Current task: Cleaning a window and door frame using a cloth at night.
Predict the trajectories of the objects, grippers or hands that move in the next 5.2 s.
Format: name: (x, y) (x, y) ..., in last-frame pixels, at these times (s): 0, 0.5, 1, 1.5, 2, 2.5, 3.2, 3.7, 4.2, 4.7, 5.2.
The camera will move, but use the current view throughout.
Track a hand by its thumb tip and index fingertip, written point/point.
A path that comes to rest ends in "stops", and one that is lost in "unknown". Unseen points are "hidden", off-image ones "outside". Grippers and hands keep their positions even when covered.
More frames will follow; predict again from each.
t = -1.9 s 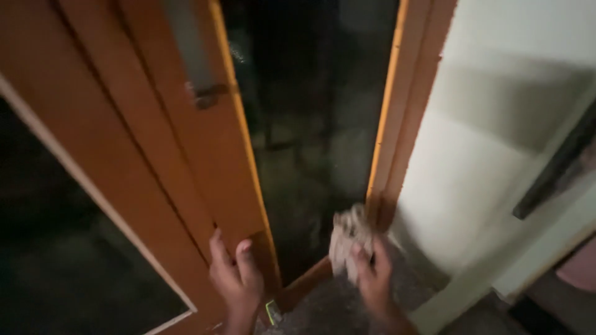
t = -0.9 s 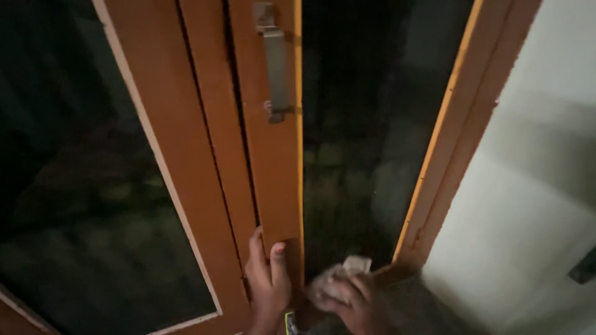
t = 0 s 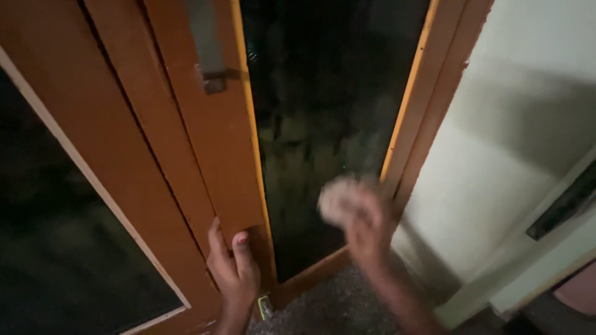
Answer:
beige cleaning cloth: (341, 201) (365, 147) (349, 242) (289, 302) (355, 255) (391, 277) (385, 275) (380, 326) outside outside outside
wooden window shutter with yellow-trimmed glass: (321, 135) (316, 134) (320, 158) (321, 166) (320, 160) (309, 171) (360, 172) (470, 190) (484, 238) stops
left hand: (239, 230)/(223, 217) (240, 233)/(220, 217) (238, 245)/(221, 221) (237, 247)/(221, 222) (236, 250)/(216, 228) (235, 278)/(216, 251) outside/(334, 331) outside outside outside outside
right hand: (343, 210)/(336, 204) (375, 161)/(367, 151) (356, 254)/(352, 238) (299, 322)/(284, 308) (360, 273)/(341, 256) (390, 288)/(380, 266) (392, 295)/(388, 269) outside outside outside/(286, 327) outside

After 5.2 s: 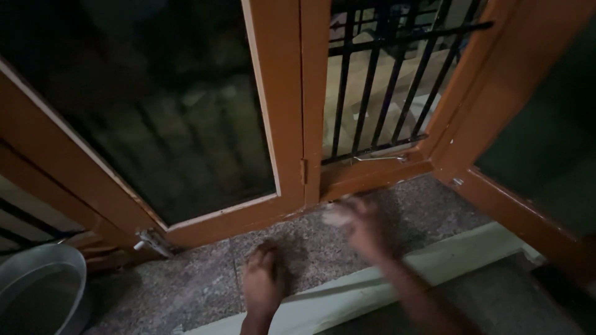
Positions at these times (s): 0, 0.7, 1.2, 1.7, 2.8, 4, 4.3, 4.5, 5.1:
beige cleaning cloth: (339, 214) (409, 208) (395, 229) (409, 202) (438, 61) (393, 145) (395, 134) (417, 60) (374, 143)
left hand: (278, 266)/(277, 254) (278, 270)/(275, 260) (301, 258)/(296, 240) (398, 207)/(394, 194) (419, 83)/(423, 69) (377, 166)/(375, 164) (371, 154)/(371, 133) (392, 94)/(399, 68) (362, 168)/(365, 143)
right hand: (346, 226)/(333, 205) (410, 219)/(417, 200) (403, 252)/(417, 224) (452, 175)/(445, 179) (464, 51)/(466, 47) (406, 157)/(400, 143) (417, 142)/(412, 130) (421, 71)/(430, 48) (389, 155)/(377, 132)

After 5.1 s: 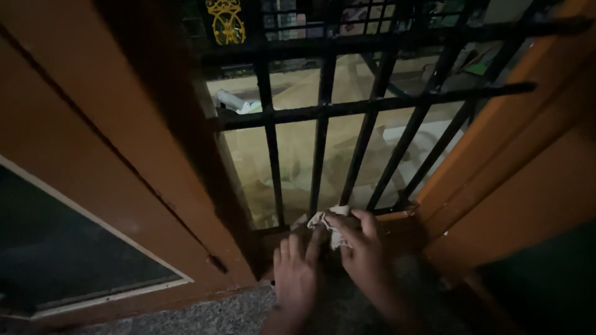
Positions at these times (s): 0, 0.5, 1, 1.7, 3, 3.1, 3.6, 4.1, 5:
beige cleaning cloth: (328, 226) (323, 251) (313, 217) (350, 294) (396, 258) (394, 263) (360, 274) (284, 333) outside
left hand: (308, 256)/(315, 225) (307, 281)/(302, 246) (297, 250)/(289, 218) (302, 311)/(295, 276) outside/(380, 315) outside/(383, 319) outside outside outside
right hand: (347, 244)/(331, 214) (341, 269)/(328, 246) (317, 242)/(306, 218) (380, 300)/(376, 280) (399, 266)/(412, 262) (399, 264)/(415, 258) (357, 293)/(366, 277) outside/(282, 308) outside

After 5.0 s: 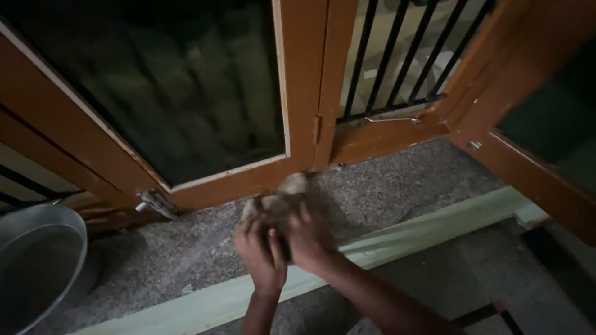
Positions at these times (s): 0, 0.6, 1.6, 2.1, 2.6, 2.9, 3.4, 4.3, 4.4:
beige cleaning cloth: (277, 203) (397, 156) (405, 176) (349, 186) (220, 225) (280, 188) (258, 192) (286, 195) (298, 188)
left hand: (274, 231)/(265, 217) (293, 219)/(284, 203) (283, 227)/(278, 218) (265, 234)/(259, 227) (164, 228)/(136, 220) (161, 226)/(142, 219) (165, 226)/(143, 219) (163, 232)/(149, 219) (164, 233)/(150, 220)
right hand: (278, 236)/(271, 213) (406, 166)/(408, 151) (431, 179)/(428, 158) (342, 202)/(351, 181) (205, 259)/(199, 241) (287, 197)/(293, 177) (258, 194)/(261, 174) (290, 194)/(301, 178) (301, 186)/(314, 171)

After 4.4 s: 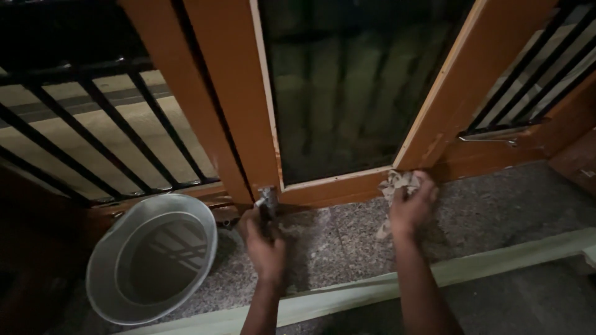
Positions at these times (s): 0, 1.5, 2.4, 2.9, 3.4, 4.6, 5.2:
beige cleaning cloth: (396, 189) (336, 124) (245, 70) (371, 113) outside (350, 174) outside
wooden window shutter with cream-trimmed glass: (349, 88) (349, 88) (349, 88) (349, 88) (349, 88) (349, 88) (375, 22)
left hand: (269, 223)/(257, 209) (283, 215)/(258, 197) (278, 221)/(254, 202) (285, 212)/(263, 197) (279, 216)/(258, 203) (281, 224)/(260, 201) (280, 223)/(256, 202)
right hand: (399, 187)/(416, 173) (332, 118)/(316, 109) (265, 80)/(259, 54) (362, 110)/(355, 93) outside (373, 142)/(376, 114) outside

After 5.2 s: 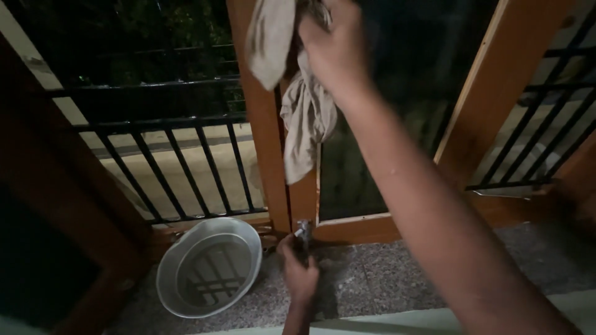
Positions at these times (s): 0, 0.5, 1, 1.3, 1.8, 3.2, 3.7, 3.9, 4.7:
beige cleaning cloth: (296, 88) (300, 78) (353, 103) (465, 139) outside (408, 266) (357, 281) (376, 291) (297, 261)
wooden window shutter with cream-trimmed glass: (391, 102) (397, 92) (417, 72) (428, 87) (544, 136) (491, 235) (491, 235) (491, 235) hidden
left hand: (310, 254)/(291, 233) (311, 244)/(292, 228) (337, 275)/(314, 255) (378, 301)/(357, 296) outside (356, 328)/(349, 300) outside/(357, 327) outside (243, 324)/(227, 319)
right hand: (303, 13)/outside (317, 25)/outside (356, 38)/outside (491, 54)/(501, 2) outside (403, 298)/(409, 263) (367, 305)/(357, 280) (381, 281)/(373, 271) (304, 270)/(302, 239)

